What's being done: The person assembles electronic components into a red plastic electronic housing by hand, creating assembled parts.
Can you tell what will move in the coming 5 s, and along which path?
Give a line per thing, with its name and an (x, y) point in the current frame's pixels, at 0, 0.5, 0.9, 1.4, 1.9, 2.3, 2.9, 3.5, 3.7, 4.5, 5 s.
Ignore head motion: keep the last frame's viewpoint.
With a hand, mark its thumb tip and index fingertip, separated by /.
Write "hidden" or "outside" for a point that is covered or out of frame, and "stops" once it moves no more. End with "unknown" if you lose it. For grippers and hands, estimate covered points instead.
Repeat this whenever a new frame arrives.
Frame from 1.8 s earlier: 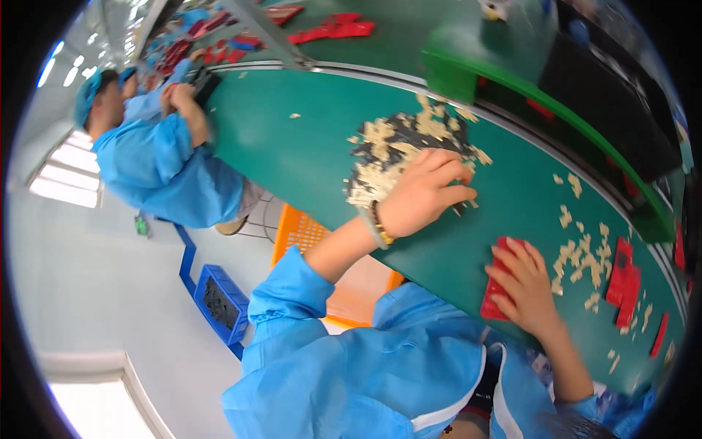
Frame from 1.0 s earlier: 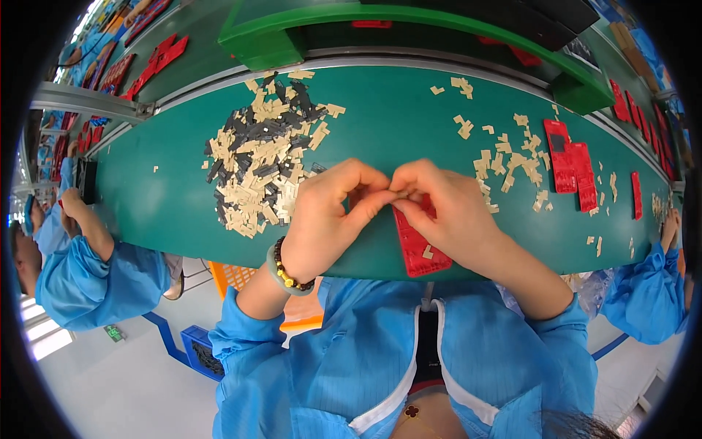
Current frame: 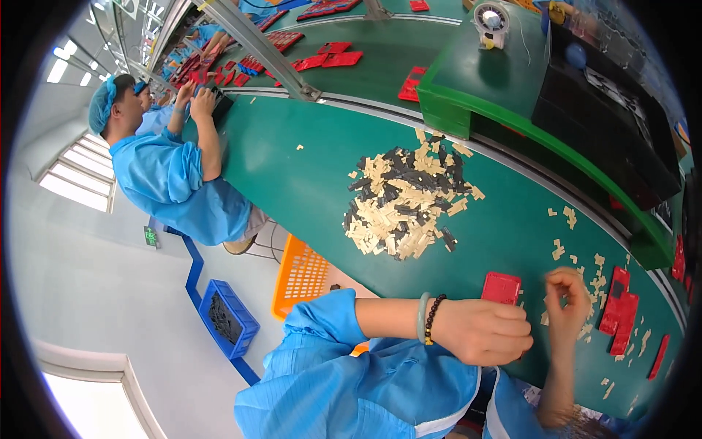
red plastic housing: (501, 290) (501, 290) (503, 314) (494, 316) (494, 318) (495, 317) (499, 317) (469, 256) (368, 67) hidden hidden
small black adhesive component: (521, 289) (531, 308) (516, 293) (502, 279) (498, 280) (502, 280) hidden hidden hidden hidden hidden
left hand: (505, 353)/(516, 347) (512, 318)/(524, 304) (497, 285)/(518, 273) (479, 326)/(496, 298) (479, 327)/(495, 301) (480, 323)/(498, 296) (503, 309)/(515, 274) (450, 304)/(467, 288) (364, 91)/(364, 63) (453, 302)/(469, 289) (442, 237)/(448, 232)
right hand: (549, 285)/(552, 282) (520, 313)/(538, 307) (534, 302)/(543, 293) (509, 280)/(511, 284) (506, 282)/(508, 285) (510, 297)/(515, 288) (484, 356)/(491, 342) (461, 337)/(477, 316) (468, 331)/(475, 316) (487, 332)/(496, 299) (479, 328)/(480, 298)

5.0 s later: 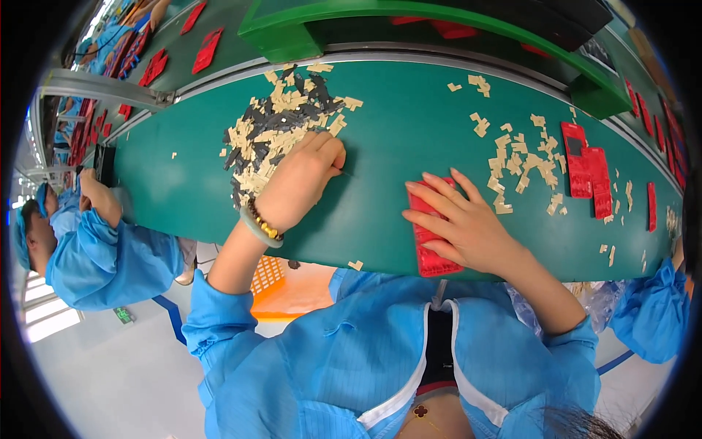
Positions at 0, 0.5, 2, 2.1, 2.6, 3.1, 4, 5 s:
small black adhesive component: (342, 169) (385, 176) (437, 188) (440, 190) (431, 201) (422, 186) (425, 192) (428, 186)
left hand: (335, 169)/(338, 161) (373, 190)/(378, 181) (425, 198)/(425, 176) (428, 235)/(442, 236) (416, 212)/(422, 199) (409, 200)/(413, 191) (421, 262)/(421, 221) (425, 252)/(426, 214)
right hand: (428, 246)/(411, 214) (388, 178)/(375, 157) (441, 189)/(438, 179) (450, 180)/(440, 186) (431, 214)/(444, 200) (441, 210)/(447, 202) (432, 192)/(434, 196) (441, 206)/(442, 196)

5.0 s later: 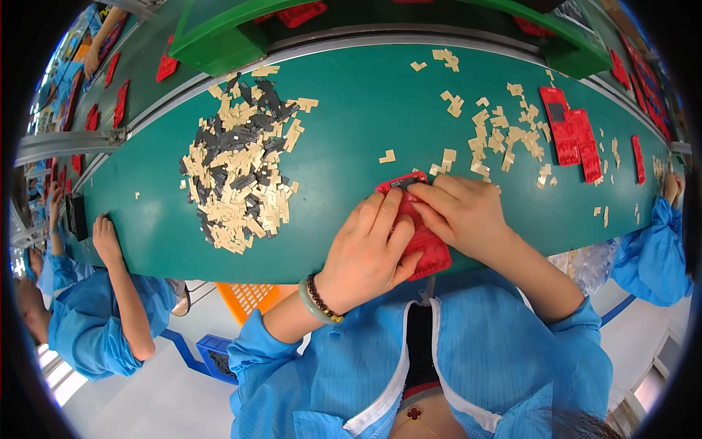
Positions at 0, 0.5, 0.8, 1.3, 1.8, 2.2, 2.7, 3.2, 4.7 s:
red plastic housing: (420, 230) (420, 243) (405, 222) (113, 79) hidden hidden hidden hidden hidden
red plastic housing with black patch: hidden (144, 68) (144, 68) (144, 68) (314, 149) (434, 205) (409, 232) stops
small black adhesive component: hidden hidden hidden hidden hidden hidden (396, 170) (419, 182) hidden
left hand: (411, 251)/(406, 213) (421, 213)/(416, 176) (433, 288)/(441, 245) (154, 96)/(150, 72) (354, 234)/(363, 210) (257, 124)/(264, 106) (381, 178)/(383, 173) (416, 212)/(416, 204) (416, 280)/(413, 263)
right hand: (421, 201)/(420, 191) (441, 273)/(438, 259) (445, 277)/(449, 255) (428, 248)/(415, 232) (436, 234)/(434, 189) (435, 260)/(417, 232) (398, 197)/(393, 159) (430, 199)/(442, 185) (462, 177)/(466, 163)

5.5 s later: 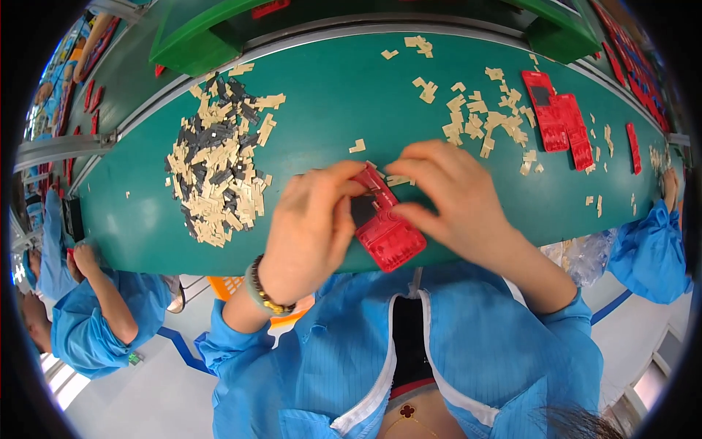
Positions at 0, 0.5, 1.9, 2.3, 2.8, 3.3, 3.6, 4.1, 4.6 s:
red plastic housing with black patch: (384, 219) (383, 218) (387, 223) (387, 220) (384, 215) (369, 195) (110, 110) hidden hidden
red plastic housing: hidden hidden hidden hidden hidden hidden hidden (137, 71) (401, 175)
small black adhesive component: (370, 166) (359, 175) (356, 172) (360, 173) (360, 162) (361, 149) hidden hidden hidden
left hand: (340, 201)/(359, 168) (380, 242)/(371, 211) (367, 217)/(362, 188) (369, 212)/(363, 180) (370, 190)/(359, 160) (406, 273)/(404, 219) (137, 125)/(128, 100) (139, 82)/(133, 74) (393, 228)/(393, 205)
right hand: (407, 195)/(408, 178) (364, 165)/(370, 167) (376, 191)/(364, 178) (410, 209)/(404, 188) (419, 252)/(409, 244) (411, 257)/(402, 240) (356, 254)/(334, 225) (398, 215)/(377, 186) (451, 145)/(446, 93)

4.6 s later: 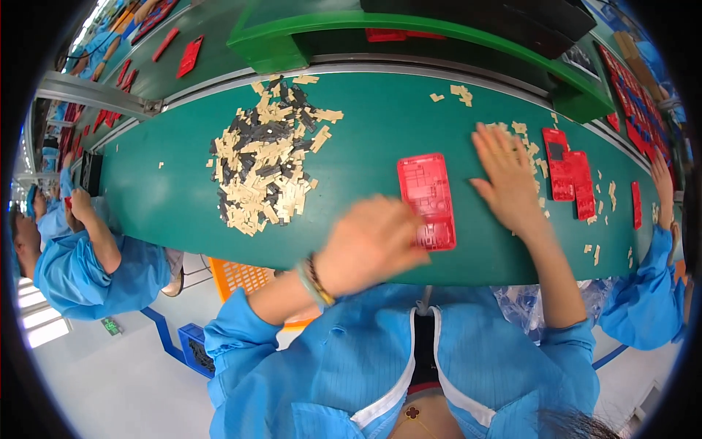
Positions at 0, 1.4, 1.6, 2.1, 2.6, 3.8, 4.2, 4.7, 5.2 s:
small black adhesive component: hidden (339, 160) (334, 167) (347, 152) (377, 173) (416, 170) (429, 148) (424, 162) (436, 163)
left hand: (413, 246)/(418, 225) (334, 168)/(330, 163) (326, 171)/(325, 164) (335, 150)/(339, 141) (371, 197)/(373, 192) (406, 178)/(417, 163) (406, 186)/(415, 166) (429, 225)/(426, 187) (431, 214)/(432, 185)
right hand: (471, 184)/(474, 138) (461, 205)/(455, 190) (459, 208)/(453, 193) (401, 204)/(391, 181) (385, 185)/(383, 168) (482, 204)/(490, 189) (437, 147)/(442, 145) (433, 158)/(436, 163) (444, 178)/(445, 165)

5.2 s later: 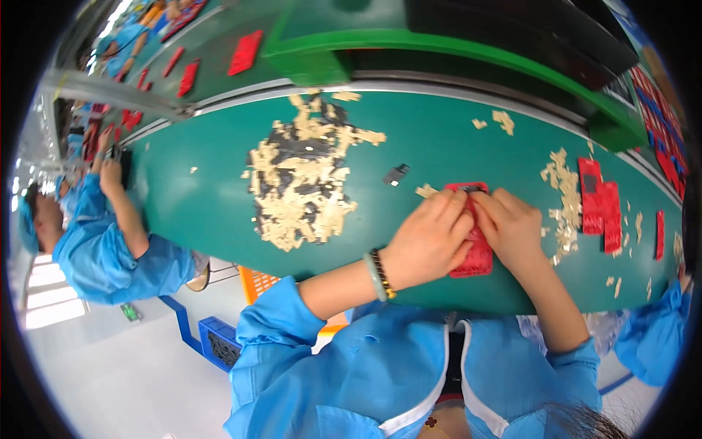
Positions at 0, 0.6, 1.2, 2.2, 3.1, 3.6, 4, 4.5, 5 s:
red plastic housing: (472, 233) (469, 235) (188, 75) hidden hidden hidden hidden hidden hidden
red plastic housing: (245, 52) (245, 52) (245, 52) (245, 52) (245, 52) (245, 52) (245, 52) (462, 221) (465, 220)
small black adhesive component: (397, 175) (397, 175) (397, 175) (467, 218) (474, 246) (459, 206) (447, 179) (448, 185) (447, 189)
left hand: (463, 240)/(467, 212) (471, 220)/(475, 190) (206, 80)/(202, 52) (465, 230)/(455, 205) (455, 258)/(468, 242) (437, 233)/(457, 217) (422, 215)/(439, 193) (444, 250)/(449, 211) (444, 248)/(448, 213)
right hand: (479, 205)/(480, 192) (468, 281)/(470, 264) (451, 273)/(446, 252) (482, 224)/(471, 192) (479, 256)/(491, 241) (507, 234)/(513, 223) (459, 176)/(463, 180) (457, 183)/(460, 187) (456, 185)/(459, 187)

